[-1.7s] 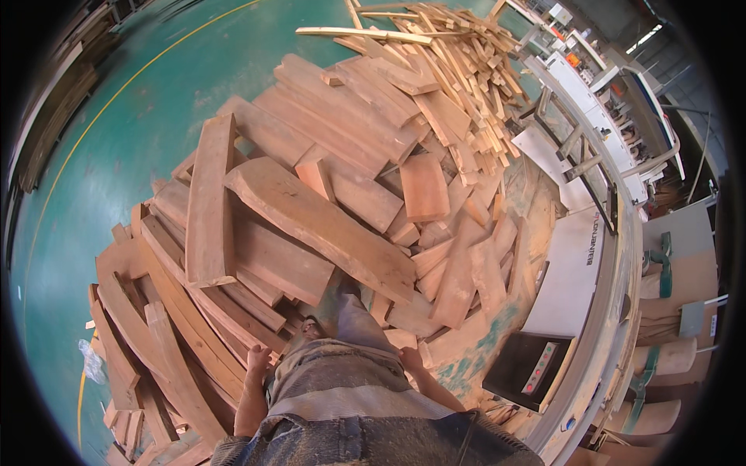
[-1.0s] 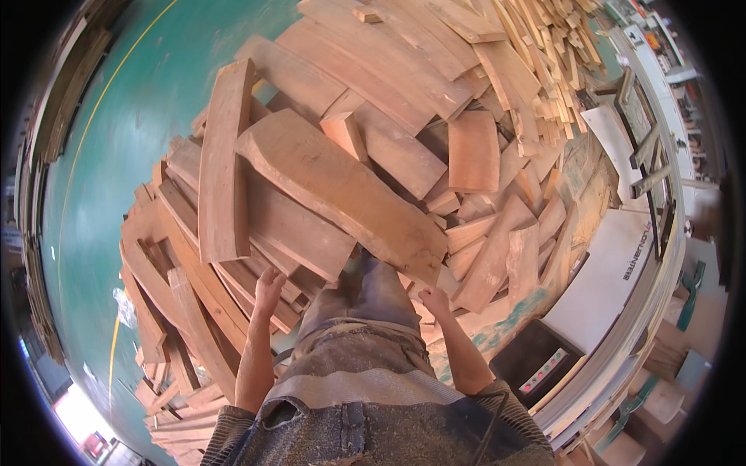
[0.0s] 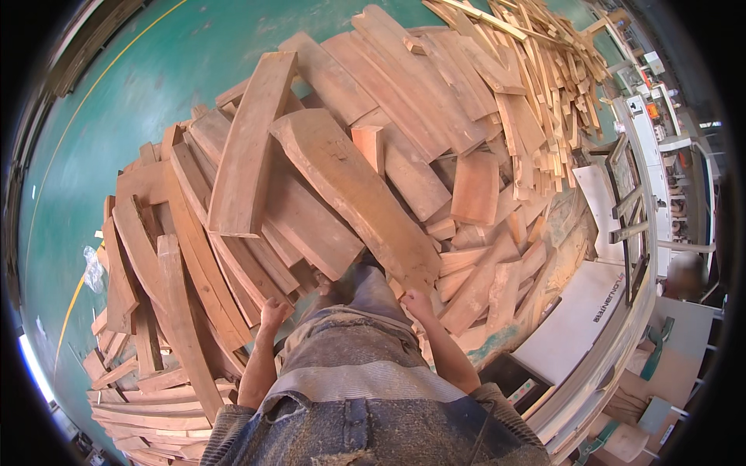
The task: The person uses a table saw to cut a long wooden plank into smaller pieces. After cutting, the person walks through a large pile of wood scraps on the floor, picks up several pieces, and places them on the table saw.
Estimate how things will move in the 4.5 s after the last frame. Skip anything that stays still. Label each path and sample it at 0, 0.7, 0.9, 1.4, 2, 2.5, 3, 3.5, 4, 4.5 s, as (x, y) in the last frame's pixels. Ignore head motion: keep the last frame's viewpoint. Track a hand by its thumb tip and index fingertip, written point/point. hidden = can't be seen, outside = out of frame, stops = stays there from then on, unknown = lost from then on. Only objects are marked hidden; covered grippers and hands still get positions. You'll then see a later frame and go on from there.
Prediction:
long thick wooden plank: (249, 142) (249, 142) (249, 142) (249, 142) (245, 173) (287, 157) (274, 246) (294, 282) (338, 354) (334, 341)
left hand: (285, 305)/(281, 308) (292, 307)/(287, 309) (281, 296)/(272, 295) (221, 241)/(211, 244) (219, 206)/(223, 206) (284, 218)/(277, 215) (275, 339)/(256, 324) (296, 365)/(274, 351) (307, 439)/(316, 421) (269, 440)/(273, 418)
right hand: (403, 297)/(403, 300) (411, 305)/(413, 309) (411, 303)/(412, 308) (425, 332)/(428, 338) (439, 377)/(440, 382) (420, 336)/(423, 333) (318, 313)/(312, 311) (331, 339)/(322, 335) (386, 411)/(372, 403) (380, 409)/(347, 397)

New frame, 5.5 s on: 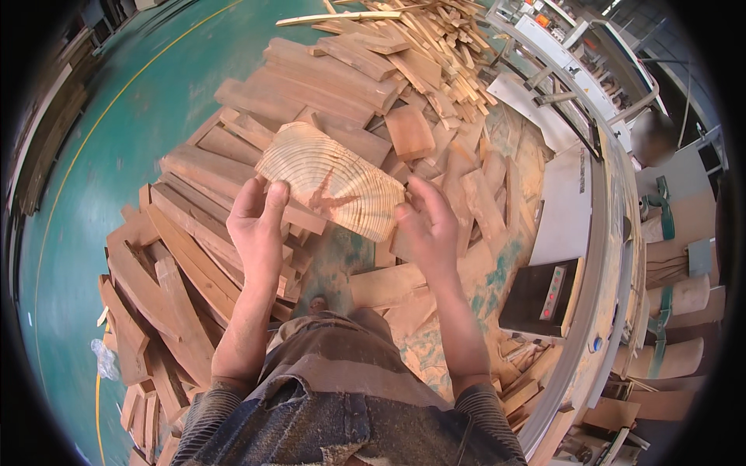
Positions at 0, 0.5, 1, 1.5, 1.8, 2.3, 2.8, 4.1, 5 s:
long thick wooden plank: (326, 177) (332, 133) (333, 117) (338, 91) (334, 79) (374, 109) (372, 184) (363, 265) (408, 313)
left hand: (282, 186)/(276, 183) (308, 129)/(297, 137) (320, 58)/(313, 63) (301, 253)/(306, 258) (299, 252)/(303, 253) (318, 171)/(340, 170) unknown
right hand: (394, 211)/(414, 179) (349, 165)/(383, 99) (358, 80)/(389, 37) (349, 37)/(371, 20) (350, 26)/(371, 4) (410, 75)/(428, 33) (500, 180)/(519, 165) (461, 331)/(451, 333) outside/(391, 449)

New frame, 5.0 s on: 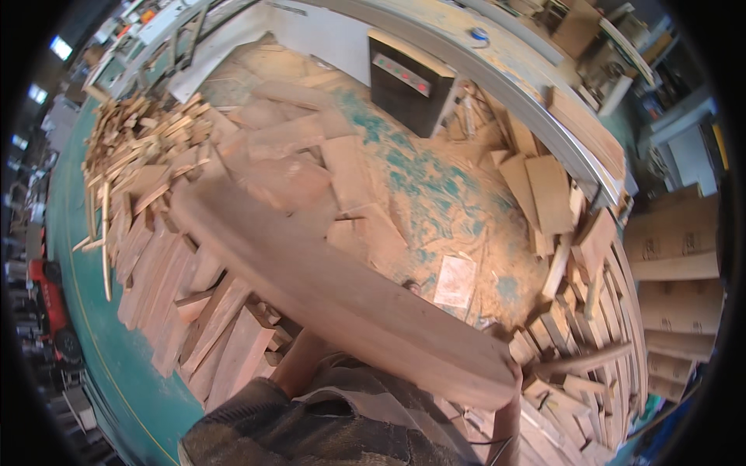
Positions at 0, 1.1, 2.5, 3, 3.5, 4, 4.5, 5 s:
long thick wooden plank: (338, 297) (434, 105) (393, 1) outside (388, 1) (387, 5) (392, 6) (420, 21)
metal sliding saw table: (437, 26) (437, 26) (437, 26) (437, 26) (437, 26) (443, 30) (426, 27) (454, 21)
right hand: (513, 359)/(494, 349) (558, 209)/(544, 207) (528, 73)/(527, 75) (554, 92)/(553, 93) (572, 164)/(564, 173) (577, 152)/(563, 162) (580, 161)/(566, 166) (528, 116)/(522, 120)

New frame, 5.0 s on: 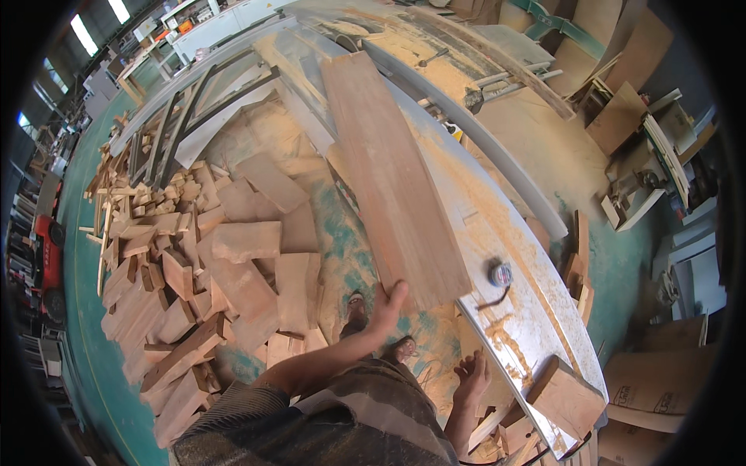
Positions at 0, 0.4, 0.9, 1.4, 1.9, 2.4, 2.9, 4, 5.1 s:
long thick wooden plank: (390, 181) (415, 208) (440, 236) (442, 230) (433, 228) (401, 211) (397, 212) (408, 219) (430, 179)
left hand: (404, 288)/(393, 283) (384, 290)/(375, 285) (369, 158)/(356, 148) (399, 121)/(390, 123) (385, 127)/(377, 135) (305, 143)/(296, 152) (285, 155)/(297, 155) (278, 113)/(276, 126) (346, 115)/(337, 111)
right hand: (483, 359)/(476, 355) (494, 356)/(487, 354) (521, 394)/(509, 397) (522, 404)/(512, 416) (541, 383)/(529, 401) (572, 303)/(567, 326) (562, 338)/(558, 345) (564, 341)/(556, 363) (560, 324)/(553, 337)

